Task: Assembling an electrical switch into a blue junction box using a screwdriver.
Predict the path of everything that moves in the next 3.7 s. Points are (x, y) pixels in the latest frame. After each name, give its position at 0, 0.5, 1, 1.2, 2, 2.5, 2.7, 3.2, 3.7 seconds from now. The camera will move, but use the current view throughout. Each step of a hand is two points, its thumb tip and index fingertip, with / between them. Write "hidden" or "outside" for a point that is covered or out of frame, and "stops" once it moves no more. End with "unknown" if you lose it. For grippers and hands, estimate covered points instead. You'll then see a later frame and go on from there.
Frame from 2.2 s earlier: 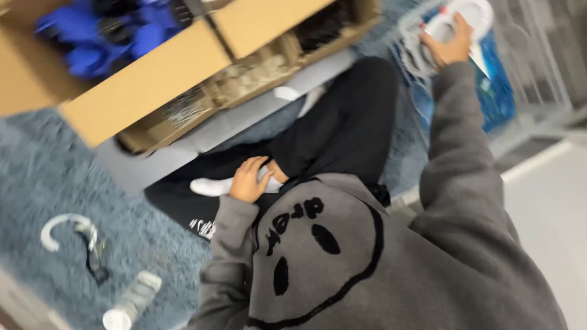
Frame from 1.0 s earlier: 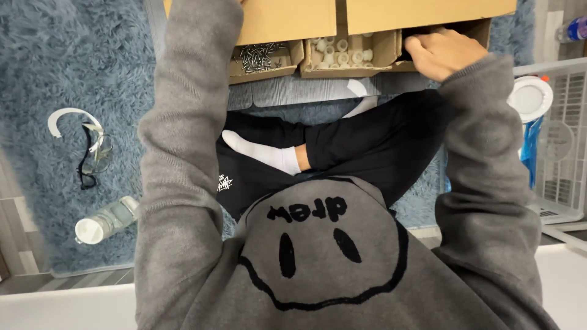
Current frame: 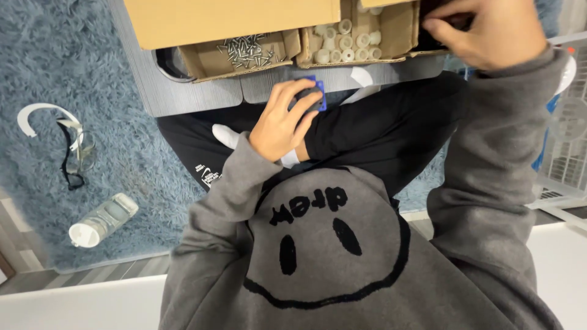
black rubber gasket: hidden (474, 34) (356, 92) (339, 95) (318, 81) (317, 81) (319, 81) (321, 86) (319, 88)
left hand: (316, 109)/(320, 95) (316, 103)/(316, 83) (310, 114)/(309, 98) (310, 115)/(317, 108) (306, 99)/(315, 96) (304, 96)/(312, 94) (305, 96)/(314, 95) (303, 101)/(312, 103) (323, 116)/(305, 96)
right hand: (432, 22)/(429, 19) (486, 39)/(491, 26) (363, 96)/(372, 76) (348, 103)/(355, 79) (328, 101)/(329, 98) (328, 98)/(328, 95) (328, 96)/(329, 95) (332, 101)/(330, 102) (337, 103)/(329, 104)

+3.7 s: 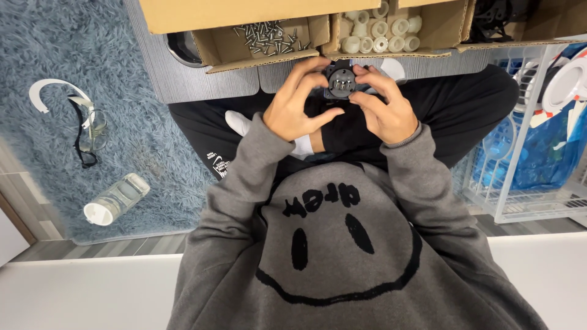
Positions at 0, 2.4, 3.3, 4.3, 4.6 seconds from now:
blue socket with flip lid and black core: (341, 82) (306, 111) (323, 128) (327, 125) (331, 129)
white junction box housing: hidden outside (353, 121) (352, 119) (357, 121)
left hand: (343, 110)/(326, 87) (323, 127)/(304, 88) (321, 137)/(332, 98) (330, 136)/(324, 101) (336, 140)/(333, 107)
right hand: (359, 96)/(351, 96) (529, 31)/outside (346, 134)/(347, 94) (348, 131)/(347, 98) (348, 135)/(350, 102)

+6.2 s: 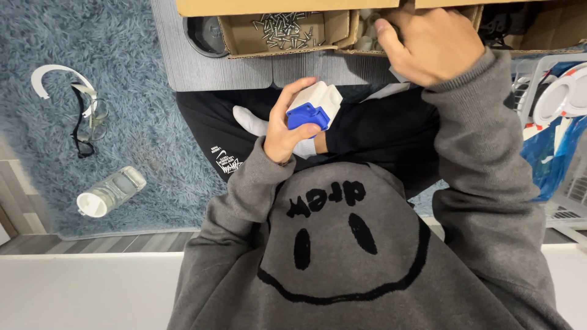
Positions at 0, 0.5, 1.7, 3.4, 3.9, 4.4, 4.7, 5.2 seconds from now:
blue socket with flip lid and black core: (307, 117) (312, 117) (330, 129) (349, 76) (344, 76) stops
white junction box housing: (318, 99) (321, 100) (328, 108) (338, 86) (329, 77) stops
small white cable grommet: hidden (380, 97) (351, 104) hidden hidden hidden hidden hidden
orange-handled screwdriver: hidden hidden hidden hidden hidden (455, 102) (363, 69) (359, 44)
left hand: (318, 126)/(311, 82) (325, 127)/(314, 87) (350, 142)/(329, 85) (351, 99)/(327, 56) (323, 120)/(314, 103) (297, 108)/(295, 101) (300, 110)/(298, 103) (301, 112)/(299, 105)
right hand: (383, 25)/(398, 34) (367, 97)/(379, 90) (350, 106)/(350, 96) (468, 153)/(492, 157) unknown

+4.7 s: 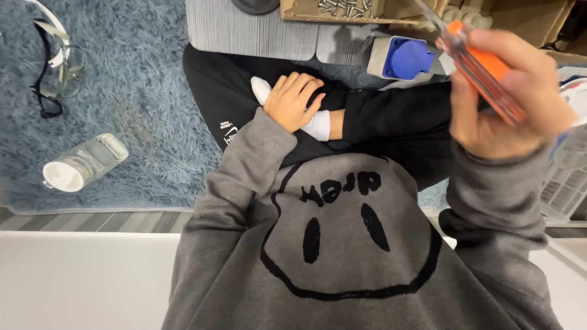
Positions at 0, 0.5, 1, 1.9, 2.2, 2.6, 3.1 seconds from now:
orange-handled screwdriver: (468, 57) (448, 27) (514, 81) (540, 83) (531, 90) (529, 89) (553, 55)
small silver screw: hidden hidden outside (379, 33) (372, 37) (374, 50) (418, 52)
left hand: (323, 91)/(321, 83) (323, 93)/(321, 86) (329, 75)/(326, 64) (373, 43)/(380, 24) (372, 45)/(379, 29) (373, 54)/(378, 41) (406, 88)/(397, 56)
right hand: (462, 70)/(521, 75) (443, 32)/(467, 37) (536, 105)/outside (582, 106)/outside (570, 112)/outside (574, 110)/(570, 85) outside/(563, 42)

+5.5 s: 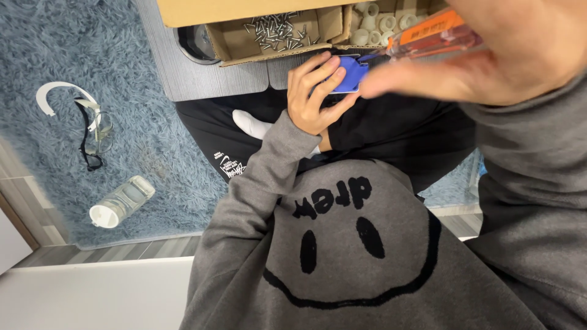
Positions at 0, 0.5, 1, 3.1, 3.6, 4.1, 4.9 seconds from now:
blue socket with flip lid and black core: (348, 74) (347, 75) (349, 75) (347, 76) (348, 76) (343, 77) (333, 80)
white junction box housing: (343, 84) (342, 85) (343, 85) (342, 89) (341, 89) (333, 92) (298, 104)
orange-handled screwdriver: (417, 40) (419, 40) (424, 43) (423, 51) (425, 64) (423, 64) (372, 42)
right hand: (382, 101)/(424, 68) (397, 64)/(416, 21) (439, 54)/(421, 5) (374, 69)/outside (431, 72)/outside (399, 103)/(425, 11) (363, 65)/(401, 53)

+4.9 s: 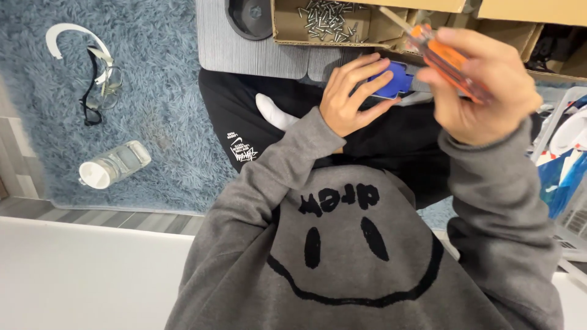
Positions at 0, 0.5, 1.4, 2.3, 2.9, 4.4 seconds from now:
orange-handled screwdriver: (436, 51) (429, 39) (505, 114) (506, 118) (528, 110) (482, 116)
small silver screw: hidden hidden (352, 74) (358, 92) (398, 98) (401, 98)
left hand: (399, 94)/(390, 72) (404, 108)/(390, 72) (351, 78)/(354, 65) (353, 93)/(358, 89) (392, 106)/(395, 78) (391, 98)/(393, 80)
right hand: (420, 73)/(463, 68) (416, 55)/(452, 49) (569, 139)/(540, 112) (568, 146)/(539, 112) outside/(579, 85) (461, 134)/(502, 94)

